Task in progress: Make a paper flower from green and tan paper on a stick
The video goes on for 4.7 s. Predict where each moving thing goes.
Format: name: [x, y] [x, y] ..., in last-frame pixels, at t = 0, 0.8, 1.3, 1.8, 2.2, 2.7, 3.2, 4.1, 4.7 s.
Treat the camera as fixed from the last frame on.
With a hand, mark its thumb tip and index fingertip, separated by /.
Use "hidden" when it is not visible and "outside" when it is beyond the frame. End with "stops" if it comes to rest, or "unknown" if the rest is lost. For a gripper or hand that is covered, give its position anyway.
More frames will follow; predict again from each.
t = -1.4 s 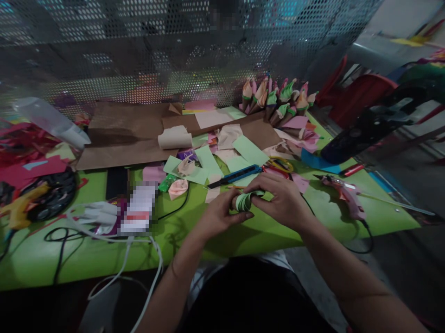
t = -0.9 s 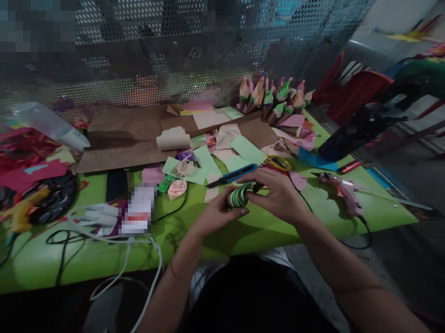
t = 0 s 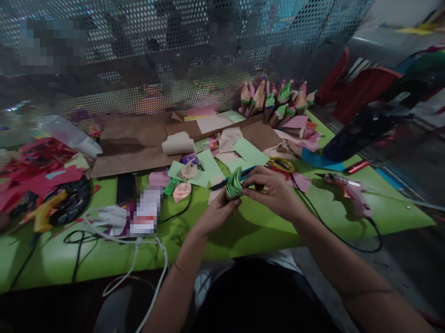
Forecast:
green paper swirl on brown cone: [234, 188] [235, 185] [237, 190] [232, 184] [234, 185] [233, 184] [237, 184] [245, 193] [247, 195]
thin wooden stick: [257, 191] [258, 182] [254, 182] [248, 189] [248, 189] [248, 189] [251, 188] hidden hidden
right hand: [241, 190]/[241, 193] [245, 182]/[243, 188] [245, 182]/[245, 184] [245, 177]/[245, 180] [240, 186]/[242, 190] [241, 182]/[241, 183] [245, 180]/[246, 178] [249, 187]/[245, 187] [252, 187]/[247, 189]

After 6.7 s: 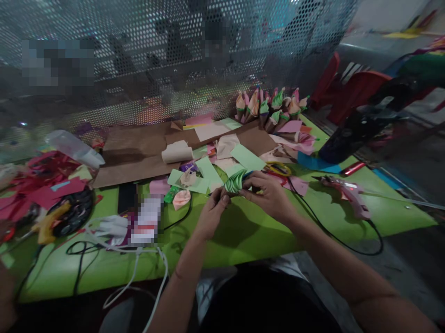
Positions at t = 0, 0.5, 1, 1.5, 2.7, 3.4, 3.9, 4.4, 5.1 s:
green paper swirl on brown cone: [234, 184] [233, 182] [234, 184] [232, 182] [227, 180] [229, 181] [229, 181] [214, 177] [215, 179]
left hand: [229, 194]/[230, 194] [229, 196]/[227, 189] [230, 197]/[227, 188] [230, 195]/[228, 189] [225, 193]/[224, 188] [229, 194]/[228, 190] [230, 195]/[228, 191] [225, 192]/[219, 186] [226, 192]/[216, 186]
right hand: [239, 190]/[241, 195] [244, 185]/[245, 186] [244, 188]/[242, 192] [242, 187]/[241, 191] [242, 185]/[239, 182] [237, 188]/[236, 186] [236, 191]/[237, 187] [245, 179]/[241, 185] [246, 180]/[247, 190]

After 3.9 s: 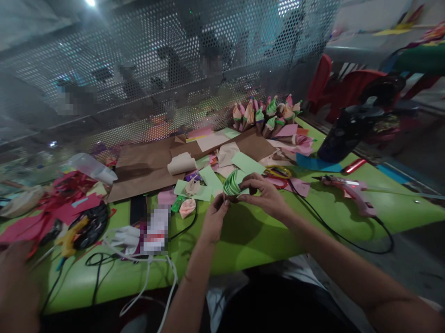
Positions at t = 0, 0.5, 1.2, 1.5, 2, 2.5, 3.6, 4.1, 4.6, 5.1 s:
green paper swirl on brown cone: [231, 187] [217, 185] [218, 186] [216, 186] [218, 187] [234, 191] [221, 185] [220, 184] [218, 188] [222, 187]
left hand: [233, 200]/[231, 196] [228, 198]/[223, 193] [229, 198]/[220, 193] [227, 198]/[219, 193] [228, 199]/[223, 192] [230, 206]/[228, 195] [229, 202]/[225, 201] [231, 201]/[226, 199] [235, 204]/[230, 201] [234, 201]/[232, 204]
right hand: [237, 196]/[238, 193] [245, 184]/[243, 190] [246, 185]/[249, 194] [243, 191]/[250, 192] [248, 183]/[250, 194] [242, 191]/[241, 191] [251, 182]/[252, 194] [241, 199]/[242, 200] [238, 210]/[238, 210] [237, 208]/[241, 212]

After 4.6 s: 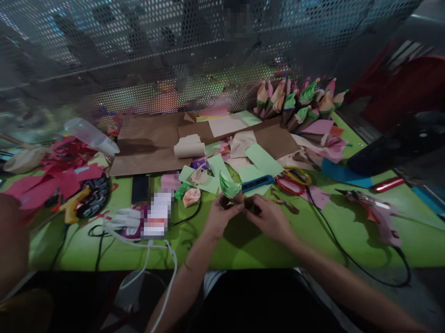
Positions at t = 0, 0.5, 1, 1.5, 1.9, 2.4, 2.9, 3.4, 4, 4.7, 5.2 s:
green paper swirl on brown cone: [229, 188] [233, 185] [237, 188] [231, 183] [220, 179] [230, 169] stops
tan paper swirl: [191, 196] [191, 196] [191, 196] [191, 196] [191, 196] [191, 196] [192, 196] [192, 196] [209, 191] [237, 191] [241, 191]
thin wooden stick: [247, 207] [248, 205] [250, 206] [243, 202] [250, 196] [252, 199] [251, 200] [253, 200] [258, 204] [252, 195] hidden
left hand: [245, 207]/[237, 198] [243, 202]/[239, 202] [245, 204]/[242, 202] [238, 199]/[234, 201] [228, 192]/[224, 196] [236, 180]/[231, 175] [214, 192]/[208, 183] [195, 200]/[189, 191] [208, 190]/[206, 188] [233, 190]/[237, 188] [240, 193]/[240, 188]
right hand: [244, 209]/[244, 209] [244, 207]/[247, 211] [246, 208]/[244, 209] [245, 208]/[243, 206] [263, 200]/[259, 199] [269, 202]/[260, 202] [264, 204]/[261, 204] [264, 204]/[262, 204] [261, 201]/[260, 198] [238, 193]/[239, 188] [244, 191]/[243, 190]

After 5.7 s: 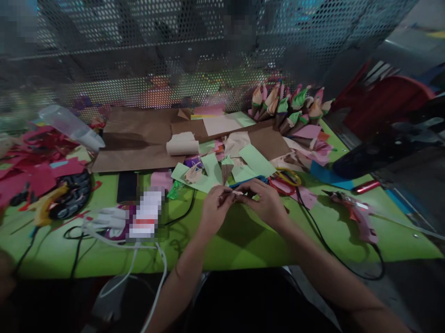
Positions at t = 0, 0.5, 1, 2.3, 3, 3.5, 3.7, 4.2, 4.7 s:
tan paper swirl: [236, 194] [239, 195] [234, 193] [233, 193] [188, 196] [183, 196] stops
left hand: [234, 193]/[234, 195] [236, 193]/[234, 198] [231, 195]/[234, 194] [233, 188]/[228, 190] [195, 192]/[194, 191] [214, 184]/[212, 175] [228, 172]/[228, 167] [224, 173]/[226, 169] [219, 174]/[220, 168]
right hand: [236, 194]/[234, 193] [239, 193]/[238, 196] [235, 194]/[236, 190] [244, 187]/[244, 189] [246, 190]/[248, 187] [256, 177]/[251, 186] [256, 177]/[252, 187] [256, 176]/[253, 183] [258, 177]/[253, 182]

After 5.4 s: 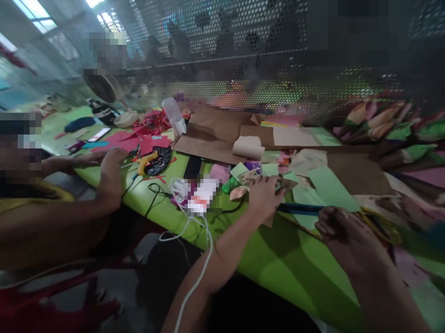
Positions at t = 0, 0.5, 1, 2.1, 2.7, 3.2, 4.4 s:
green paper swirl on brown cone: [288, 181] [285, 180] [289, 172] [290, 171] [293, 173] [290, 180] [293, 179]
thin wooden stick: [311, 233] [308, 224] [316, 228] [317, 228] [321, 229] stops
left hand: [283, 189]/[280, 182] [286, 188]/[275, 180] [279, 182]/[277, 174] [293, 187]/[285, 188] [300, 190]/[291, 186] [304, 196]/[291, 186] [307, 197]/[293, 184]
right hand: [335, 212]/[333, 214] [322, 212]/[316, 207] [330, 209]/[324, 208] [324, 209]/[325, 205] [332, 205]/[325, 206] [337, 207]/[331, 210] [347, 201]/[327, 204]

